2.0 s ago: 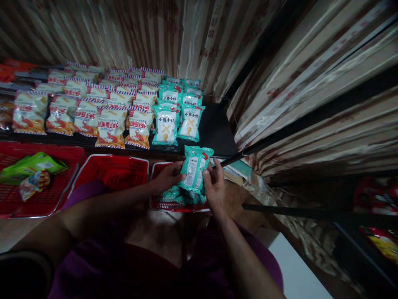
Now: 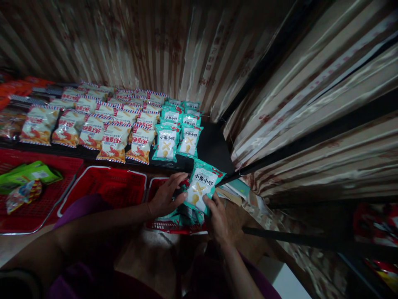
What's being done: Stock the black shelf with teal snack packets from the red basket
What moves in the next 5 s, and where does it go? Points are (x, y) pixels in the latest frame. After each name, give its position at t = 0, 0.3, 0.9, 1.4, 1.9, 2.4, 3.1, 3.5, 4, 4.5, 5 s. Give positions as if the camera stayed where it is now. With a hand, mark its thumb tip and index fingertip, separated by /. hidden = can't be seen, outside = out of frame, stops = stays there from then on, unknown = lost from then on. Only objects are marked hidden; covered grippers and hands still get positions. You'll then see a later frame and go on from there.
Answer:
teal snack packet: (202, 186) (199, 186) (199, 152) (195, 150) (194, 150) (192, 150) (191, 152) (192, 152) (192, 151) (193, 150) (192, 145)
left hand: (185, 195)/(188, 176) (185, 196)/(189, 179) (186, 170)/(190, 155) (183, 168)/(189, 155) (182, 171)/(191, 158) (185, 171)/(194, 159) (186, 171)/(193, 158) (185, 171)/(193, 158) stops
right hand: (204, 196)/(204, 185) (204, 193)/(205, 183) (202, 161)/(208, 153) (199, 157)/(205, 150) (197, 158)/(204, 150) (196, 158)/(202, 149) (199, 140)/(200, 137) (197, 142)/(197, 140) (197, 139)/(199, 139) (197, 138)/(200, 138) (199, 145)/(206, 133)

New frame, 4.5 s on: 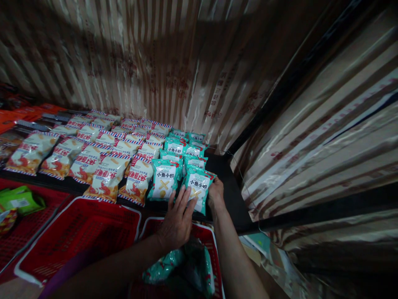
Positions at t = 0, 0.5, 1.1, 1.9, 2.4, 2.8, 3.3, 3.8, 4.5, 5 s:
teal snack packet: (198, 190) (196, 186) (195, 189) (193, 183) (193, 183) stops
left hand: (188, 216)/(197, 200) (188, 216)/(196, 199) (169, 200)/(169, 183) (171, 193)/(175, 179) (167, 192)/(174, 176) (167, 190)/(173, 174) (170, 193)/(174, 176) (167, 192)/(173, 176) (170, 192)/(173, 177) (171, 191)/(174, 175)
right hand: (202, 176)/(205, 174) (206, 188)/(213, 173) (182, 194)/(199, 179) (182, 188)/(198, 173) (181, 188)/(196, 173) stops

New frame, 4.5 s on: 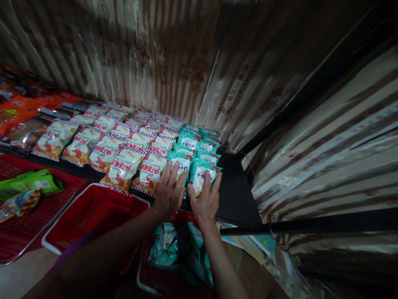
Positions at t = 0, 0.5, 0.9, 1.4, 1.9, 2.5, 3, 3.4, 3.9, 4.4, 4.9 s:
left hand: (183, 188)/(187, 173) (183, 187)/(188, 171) (184, 186)/(188, 172) (184, 188)/(189, 173) (180, 194)/(185, 177) (150, 192)/(155, 175) (149, 197)/(152, 179) (149, 191)/(153, 174) (151, 185)/(153, 170) (153, 186)/(161, 172) (156, 186)/(161, 172)
right hand: (191, 185)/(207, 172) (191, 184)/(207, 172) (191, 183)/(207, 171) (190, 186)/(210, 172) (189, 191)/(204, 176) (164, 208)/(169, 188) (147, 205)/(153, 186) (147, 203)/(153, 184) (157, 202)/(156, 184) (177, 184)/(194, 172) (178, 183)/(188, 176)

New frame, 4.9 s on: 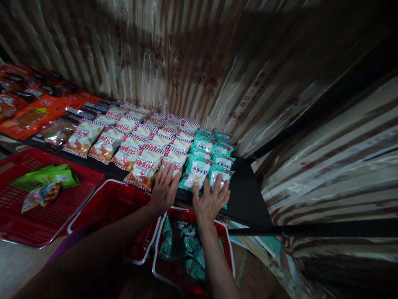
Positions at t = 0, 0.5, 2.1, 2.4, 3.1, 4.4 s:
teal snack packet: hidden hidden (210, 241) (213, 249) (218, 264) (228, 261)
left hand: (175, 186)/(181, 173) (176, 187)/(183, 174) (219, 262)/(217, 254) unknown
right hand: (197, 184)/(205, 178) (203, 187)/(213, 176) (215, 263)/(220, 250) (209, 261)/(214, 246) (235, 249)/(227, 244) (244, 242)/(243, 241)

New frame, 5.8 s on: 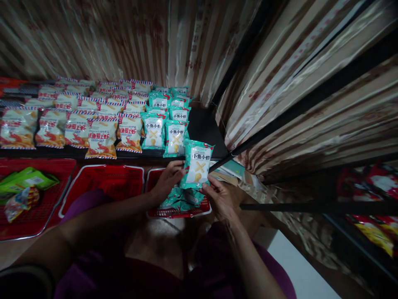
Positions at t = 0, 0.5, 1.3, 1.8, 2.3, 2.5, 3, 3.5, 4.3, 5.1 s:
teal snack packet: (197, 165) (188, 171) (181, 181) (182, 178) (186, 173) (186, 175) (182, 179) (181, 181) (180, 173) (156, 168)
left hand: (186, 171)/(183, 166) (178, 162)/(178, 160) (172, 159)/(171, 167) (170, 157)/(169, 164) (170, 157)/(170, 157) (171, 159)/(171, 158) (170, 160)/(173, 165) (172, 161)/(171, 168) unknown
right hand: (203, 185)/(204, 175) (198, 186)/(199, 176) (195, 191)/(196, 185) (196, 188)/(195, 191) (199, 186)/(196, 184) (203, 191)/(199, 182) (185, 200)/(178, 195) (197, 180)/(197, 173) (190, 159)/(191, 158) (164, 159)/(176, 142)

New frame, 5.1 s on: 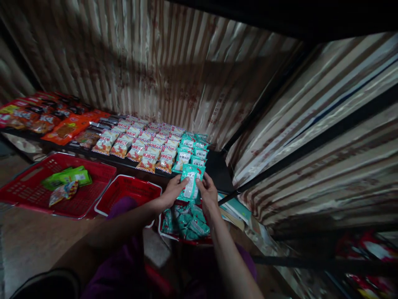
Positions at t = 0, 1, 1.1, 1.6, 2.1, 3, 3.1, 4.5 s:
teal snack packet: (190, 184) (190, 200) (189, 201) (193, 195) (196, 196) (200, 202) (200, 202) (223, 149)
left hand: (190, 178)/(190, 178) (191, 211)/(191, 195) (190, 209)/(189, 193) (183, 201)/(187, 190) (185, 202)/(185, 191) (192, 210)/(191, 201) (192, 211)/(193, 202) (221, 157)/(217, 151)
right hand: (197, 179)/(202, 171) (200, 198)/(208, 185) (200, 202)/(205, 188) (195, 204)/(194, 190) (199, 201)/(199, 193) (205, 208)/(204, 204) (205, 209)/(204, 205) (225, 153)/(225, 153)

